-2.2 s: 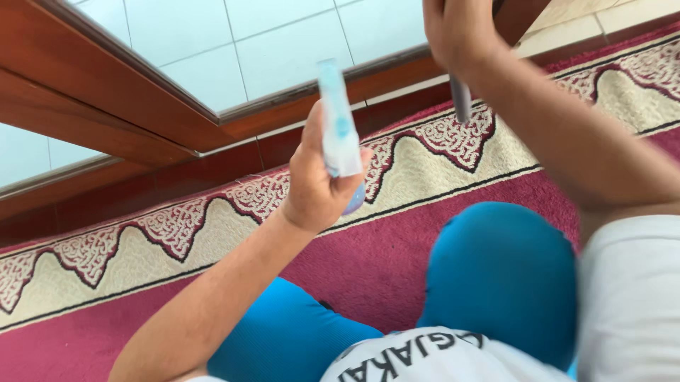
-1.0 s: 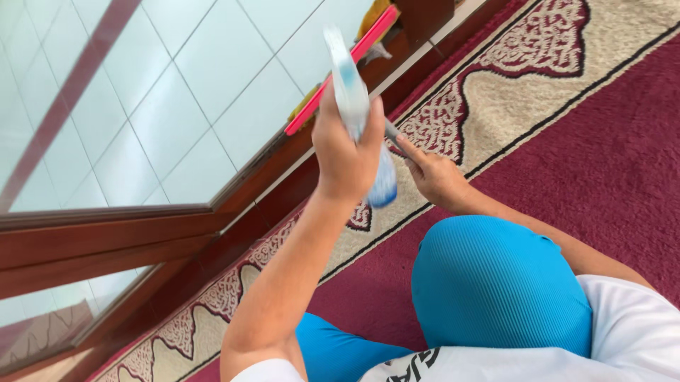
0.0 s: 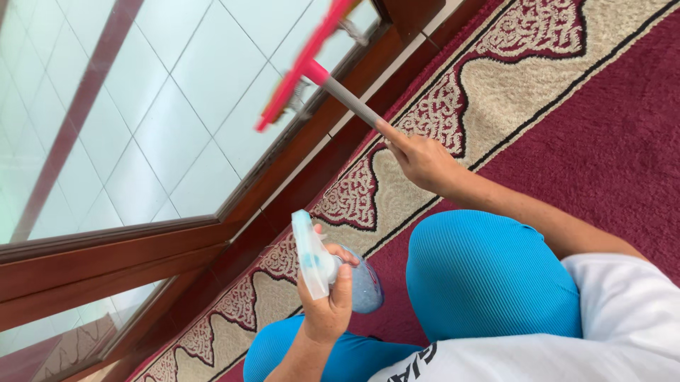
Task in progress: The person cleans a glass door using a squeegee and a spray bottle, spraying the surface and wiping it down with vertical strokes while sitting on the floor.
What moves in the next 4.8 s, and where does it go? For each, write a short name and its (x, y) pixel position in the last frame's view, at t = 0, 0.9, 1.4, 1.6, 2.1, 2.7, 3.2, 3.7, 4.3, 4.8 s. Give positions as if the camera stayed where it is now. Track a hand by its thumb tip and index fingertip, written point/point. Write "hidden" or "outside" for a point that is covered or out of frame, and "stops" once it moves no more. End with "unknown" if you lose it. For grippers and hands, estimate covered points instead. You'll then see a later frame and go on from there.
clear spray bottle with blue nozzle: (331, 268) (334, 262) (332, 269) (334, 269) (330, 272) (329, 276) (322, 281) (310, 291) (322, 315) (302, 351)
pink squeegee with gray handle: (351, 101) (279, 40) (337, 85) (298, 55) (300, 71) (331, 90) (345, 106) (347, 133) outside (352, 18)
left hand: (345, 264)/(318, 229) (351, 259)/(323, 226) (349, 268)/(320, 231) (352, 267)/(321, 230) (349, 270)/(314, 232) (348, 276)/(315, 237) (342, 281)/(311, 244) (331, 291)/(300, 254) (349, 323)/(308, 270) (339, 361)/(270, 307)
right hand: (388, 148)/(378, 115) (340, 109)/(325, 71) (376, 142)/(367, 108) (350, 123)/(339, 85) (348, 131)/(334, 94) (374, 147)/(361, 113) (381, 156)/(371, 124) (232, 48)/outside (382, 72)/(363, 19) outside

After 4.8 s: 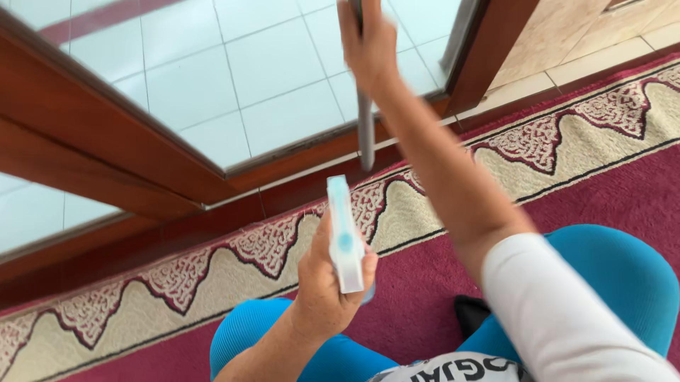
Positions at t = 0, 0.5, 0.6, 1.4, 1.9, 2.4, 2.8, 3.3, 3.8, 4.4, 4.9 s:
clear spray bottle with blue nozzle: (347, 246) (387, 253) (389, 255) (410, 284) (408, 281) (408, 281) (406, 280) (402, 272) (401, 273) (398, 271) (394, 269)
pink squeegee with gray handle: (363, 101) (356, 24) (355, 19) (352, 125) (335, 69) (341, 132) (352, 153) (357, 151) (347, 97) (366, 171) (343, 96)
left hand: (373, 254)/(341, 202) (412, 274)/(380, 213) (414, 276)/(381, 214) (425, 318)/(397, 240) (425, 314)/(398, 240) (423, 312)/(392, 242) (424, 310)/(390, 242) (423, 299)/(386, 239) (421, 302)/(383, 237) (416, 300)/(380, 237) (416, 298)/(383, 236)
right hand: (348, 22)/(361, 0) (349, 61)/(370, 21) (348, 52)/(370, 11) (336, 52)/(353, 14) (342, 121)/(348, 91) (347, 174)/(350, 149) (331, 60)/(327, 38) (365, 191)/(367, 165) (346, 135)/(356, 110) (348, 91)/(358, 66) (347, 143)/(355, 115)

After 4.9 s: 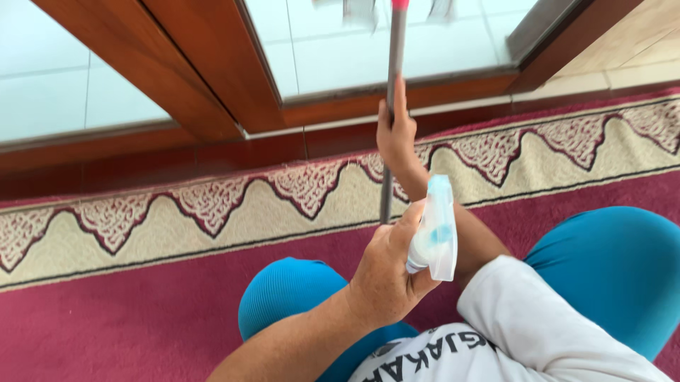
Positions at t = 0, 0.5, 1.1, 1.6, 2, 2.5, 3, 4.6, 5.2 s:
clear spray bottle with blue nozzle: (432, 238) (436, 242) (439, 236) (438, 233) (439, 236) (452, 238) (451, 243) (404, 236) (379, 224)
pink squeegee with gray handle: (396, 53) (402, 85) (403, 75) (393, 57) (416, 65) (400, 68) (403, 83) (443, 63) (442, 19)
left hand: (452, 272)/(427, 203) (454, 272)/(429, 208) (454, 267)/(432, 206) (454, 265)/(434, 200) (453, 264)/(435, 204) (467, 268)/(450, 204) (467, 274)/(446, 211) (421, 252)/(410, 201) (393, 237)/(378, 184)
right hand: (382, 106)/(403, 77) outside outside (381, 104)/(400, 76) outside (387, 113)/(408, 88) outside outside (438, 79)/(453, 42)

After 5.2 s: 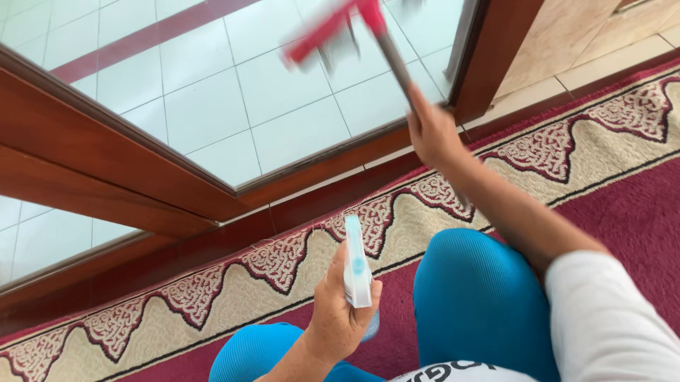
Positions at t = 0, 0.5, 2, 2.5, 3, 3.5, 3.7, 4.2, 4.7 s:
clear spray bottle with blue nozzle: (359, 272) (342, 267) (297, 277) (308, 262) (326, 259) (333, 245) (330, 245) (345, 236) (345, 230)
pink squeegee with gray handle: (395, 62) (410, 27) (317, 148) (415, 122) (339, 139) (404, 122) (482, 108) (333, 141) (441, 115)
left hand: (376, 281)/(350, 234) (361, 276)/(336, 230) (325, 279)/(285, 231) (329, 263)/(297, 220) (349, 264)/(316, 218) (355, 253)/(330, 210) (351, 254)/(325, 212) (369, 247)/(339, 198) (363, 240)/(338, 196)
right hand: (408, 113)/(410, 79) (409, 65)/(423, 23) (352, 150)/(320, 144) (449, 131)/(427, 124) (382, 142)/(354, 133) (438, 127)/(420, 121) (512, 125)/(505, 117) (371, 144)/(338, 135) (455, 148)/(459, 123)

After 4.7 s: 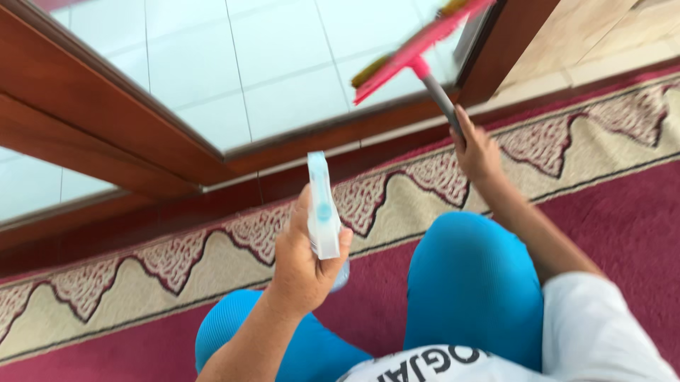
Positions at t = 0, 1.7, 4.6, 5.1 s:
clear spray bottle with blue nozzle: (326, 219) (322, 235) (311, 226) (310, 215)
pink squeegee with gray handle: (439, 95) (317, 34) hidden (345, 40)
left hand: (346, 230)/(320, 182) (346, 248)/(310, 198) (336, 228)/(299, 189) (333, 213)/(294, 175)
right hand: (451, 132)/(457, 105) (322, 100)/(335, 69) (368, 35)/(373, 43) (374, 70)/(365, 53)

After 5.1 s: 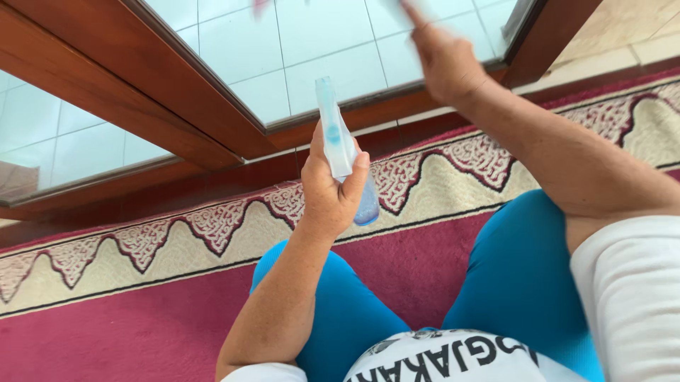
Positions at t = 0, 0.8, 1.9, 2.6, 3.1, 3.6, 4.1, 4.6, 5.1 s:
clear spray bottle with blue nozzle: (341, 149) (351, 152) (355, 152) (358, 157) (362, 161) (368, 170) (367, 169) (364, 174) (366, 178)
pink squeegee with gray handle: (398, 7) (413, 71) outside outside outside (402, 55) (383, 39) outside (385, 89)
left hand: (362, 151)/(334, 107) (374, 161)/(347, 115) (374, 161)/(348, 114) (379, 168)/(353, 118) (384, 173)/(357, 120) (391, 186)/(362, 132) (392, 190)/(351, 133) (388, 196)/(355, 139) (389, 201)/(358, 141)
right hand: (420, 41)/(415, 22) outside (393, 41)/(385, 1) (397, 12)/outside (388, 21)/outside outside (361, 69)/(367, 56) (367, 33)/(378, 9) outside

